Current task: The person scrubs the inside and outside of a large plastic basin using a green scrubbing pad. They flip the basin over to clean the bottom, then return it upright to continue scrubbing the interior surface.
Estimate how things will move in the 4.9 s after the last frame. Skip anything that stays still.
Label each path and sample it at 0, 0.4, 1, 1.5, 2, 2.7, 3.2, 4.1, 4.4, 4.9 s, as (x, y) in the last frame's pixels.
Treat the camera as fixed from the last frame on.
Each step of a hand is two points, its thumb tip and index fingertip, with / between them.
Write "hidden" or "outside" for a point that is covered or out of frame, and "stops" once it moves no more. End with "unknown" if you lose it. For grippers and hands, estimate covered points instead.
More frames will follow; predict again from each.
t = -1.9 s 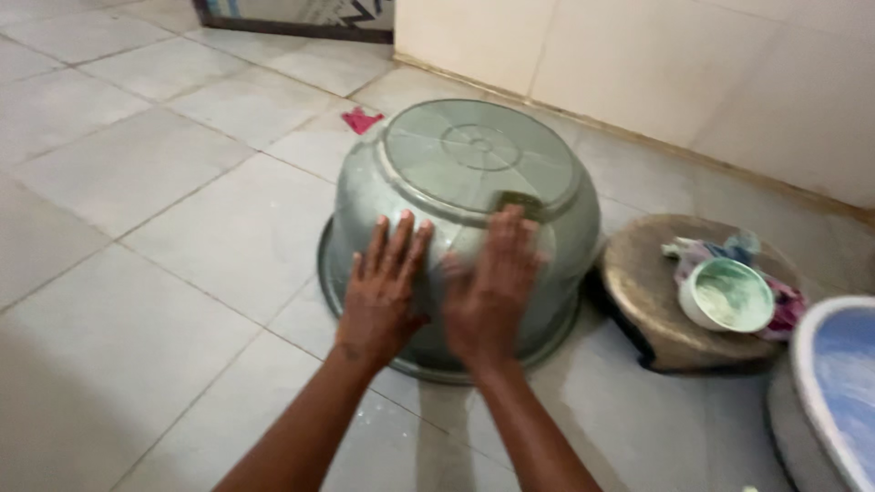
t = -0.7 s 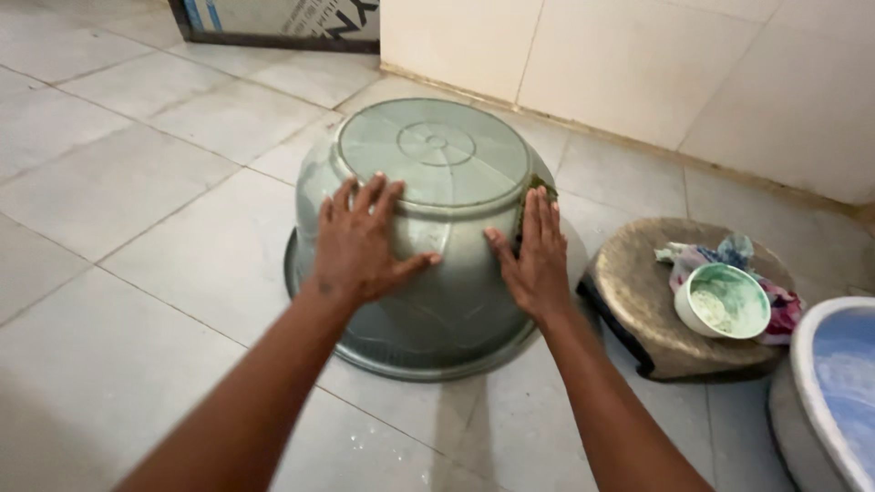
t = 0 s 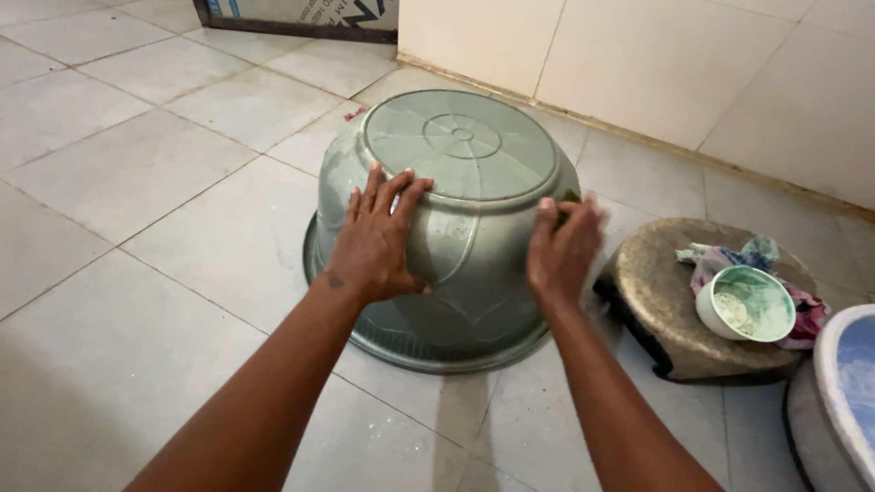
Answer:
green scrubbing pad: (569, 204) (503, 195) (538, 238) (478, 239) (480, 168) (583, 185) (495, 203) (497, 307) (552, 299) (448, 196)
left hand: (424, 293)/(426, 181) (422, 296)/(421, 183) (425, 296)/(421, 181) (427, 294)/(418, 181) (420, 189)/(397, 145) (499, 264)/(453, 180) (411, 322)/(420, 186) (414, 319)/(426, 184) (432, 317)/(426, 181) (423, 303)/(416, 190)
right hand: (530, 204)/(567, 192) (461, 257)/(496, 204) (488, 262)/(537, 228) (439, 282)/(462, 232) (435, 206)/(449, 167) (565, 191)/(591, 171) (474, 257)/(488, 206) (430, 327)/(502, 309) (535, 282)/(568, 289) (424, 249)/(444, 203)

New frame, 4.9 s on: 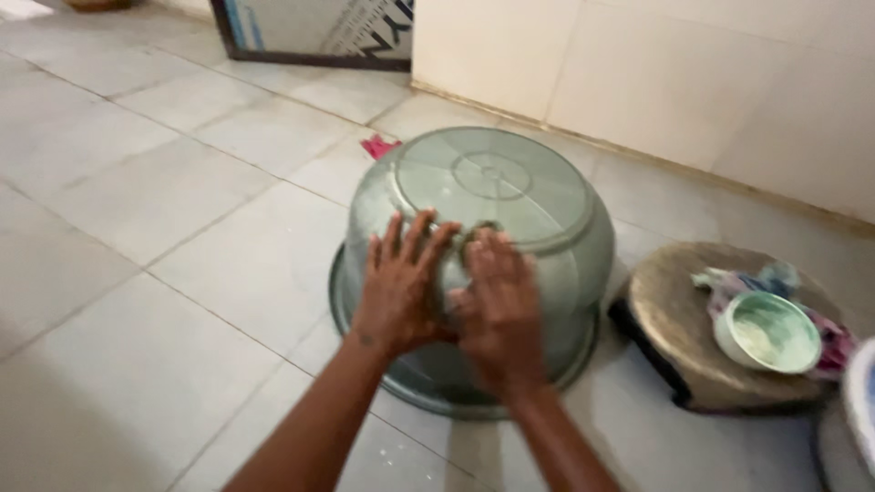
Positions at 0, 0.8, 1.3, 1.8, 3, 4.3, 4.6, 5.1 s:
green scrubbing pad: (481, 238) (518, 226) (557, 211) (560, 246) (509, 249) (478, 239) (557, 237) (526, 224)
left hand: (452, 341)/(448, 229) (431, 332)/(442, 205) (447, 327)/(437, 206) (440, 353)/(472, 239) (454, 333)/(462, 226) (442, 352)/(454, 231) (457, 363)/(455, 232) (473, 313)/(448, 230)
right hand: (458, 291)/(476, 244) (490, 248)/(510, 223) (521, 247)/(567, 198) (510, 280)/(560, 244) (456, 298)/(504, 245) (456, 303)/(481, 247) (504, 268)/(549, 231) (504, 248)/(524, 216)

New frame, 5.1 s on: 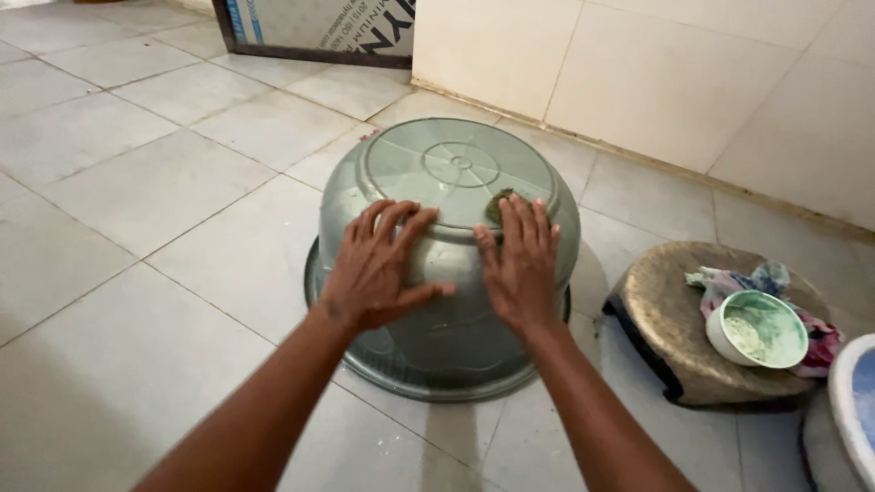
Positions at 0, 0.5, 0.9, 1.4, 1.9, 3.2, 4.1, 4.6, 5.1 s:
large grey-green plastic basin: (444, 257) (445, 250) (465, 263) (463, 259) (462, 259) (464, 259) (465, 260) stops
green scrubbing pad: (503, 208) (512, 197) (532, 222) (549, 214) (585, 246) (536, 225) (559, 195) (572, 232) (581, 254)
left hand: (449, 295)/(427, 214) (440, 243)/(410, 189) (469, 340)/(459, 209) (444, 346)/(433, 206) (442, 342)/(434, 209) (436, 333)/(431, 206) (492, 322)/(488, 222) (450, 331)/(430, 202) (441, 339)/(431, 201)
right hand: (480, 231)/(502, 200) (503, 226)/(518, 189) (497, 262)/(529, 225) (525, 234)/(555, 203) (549, 268)/(580, 236) (475, 267)/(530, 225) (545, 210)/(568, 185) (557, 253)/(583, 217) (563, 276)/(592, 241)

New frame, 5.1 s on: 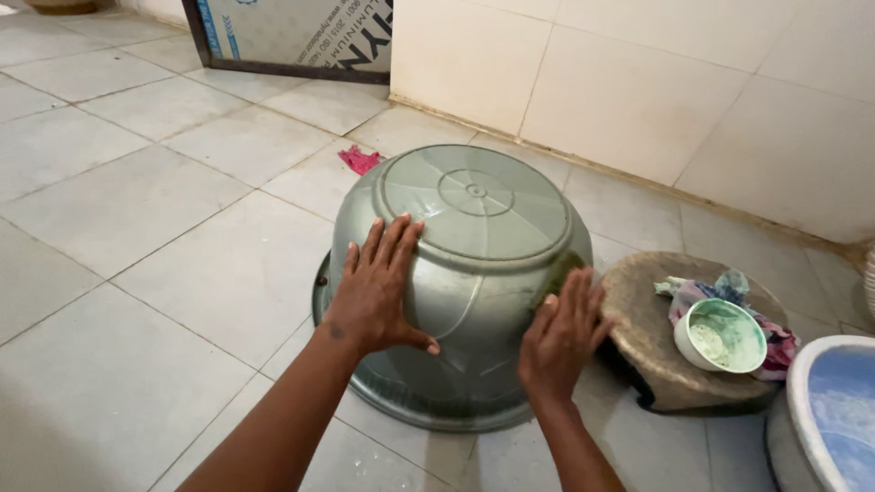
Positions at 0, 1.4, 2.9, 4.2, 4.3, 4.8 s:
large grey-green plastic basin: (457, 284) (423, 265) (457, 278) (451, 272) stops
green scrubbing pad: (563, 273) hidden (491, 255) (541, 285) (533, 243) (530, 229)
left hand: (431, 359)/(418, 223) (465, 335)/(446, 234) (420, 348)/(433, 233) (440, 347)/(440, 231) (436, 344)/(438, 236) (439, 345)/(442, 230)
right hand: (547, 295)/(573, 260) (484, 214)/(507, 197) (455, 318)/(480, 265) (499, 305)/(544, 272) (495, 271)/(530, 235) (497, 228)/(526, 205)

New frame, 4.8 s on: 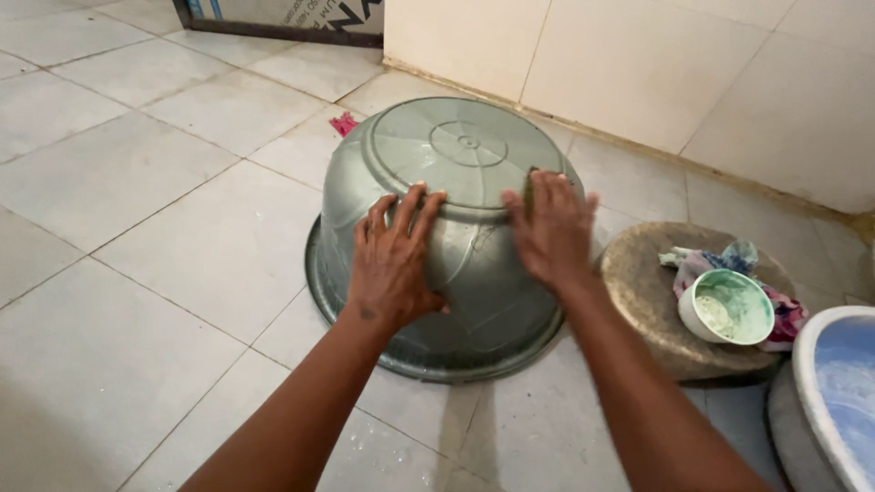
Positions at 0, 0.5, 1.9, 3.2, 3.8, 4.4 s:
large grey-green plastic basin: (446, 238) (451, 235) (450, 247) (442, 242) (455, 229) (441, 71)
green scrubbing pad: (533, 189) (519, 256) (399, 363) hidden (489, 352) (585, 67)
left hand: (438, 314)/(439, 190) (429, 335)/(402, 239) (386, 388)/(385, 382) (395, 424)/(402, 381) (424, 389)/(414, 354) (478, 90)/(458, 75)
right hand: (498, 188)/(529, 164) (485, 286)/(518, 251) (407, 397)/(410, 377) (496, 400)/(492, 391) (515, 358)/(513, 355) (609, 99)/(576, 57)

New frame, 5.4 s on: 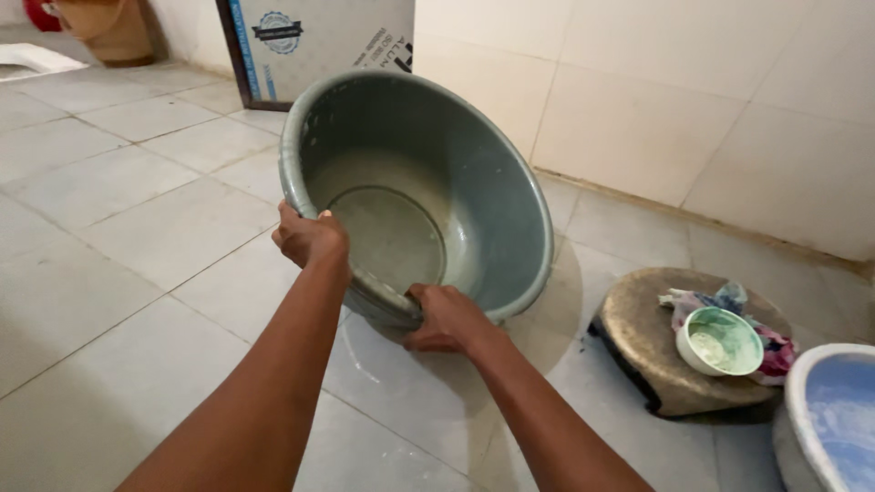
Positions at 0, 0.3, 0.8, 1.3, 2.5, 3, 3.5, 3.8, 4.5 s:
large grey-green plastic basin: (413, 200) (395, 219) (396, 239) (408, 240) (449, 248) (463, 261) (451, 254) stops
green scrubbing pad: (412, 298) (437, 293) (479, 283) (521, 274) (508, 297) (530, 311) hidden hidden hidden
left hand: (327, 219)/(291, 209) (334, 250)/(254, 241) (385, 263)/(341, 232) (412, 288)/(384, 327) (466, 297)/(433, 327) (439, 277)/(411, 317) (440, 288)/(414, 320) stops
right hand: (417, 343)/(414, 308) (438, 327)/(427, 305) (463, 316)/(439, 294) (528, 291)/(513, 271) (503, 330)/(508, 296) (498, 335)/(531, 301) (528, 313)/(522, 301) (449, 327)/(461, 312) (513, 315)/(512, 306)

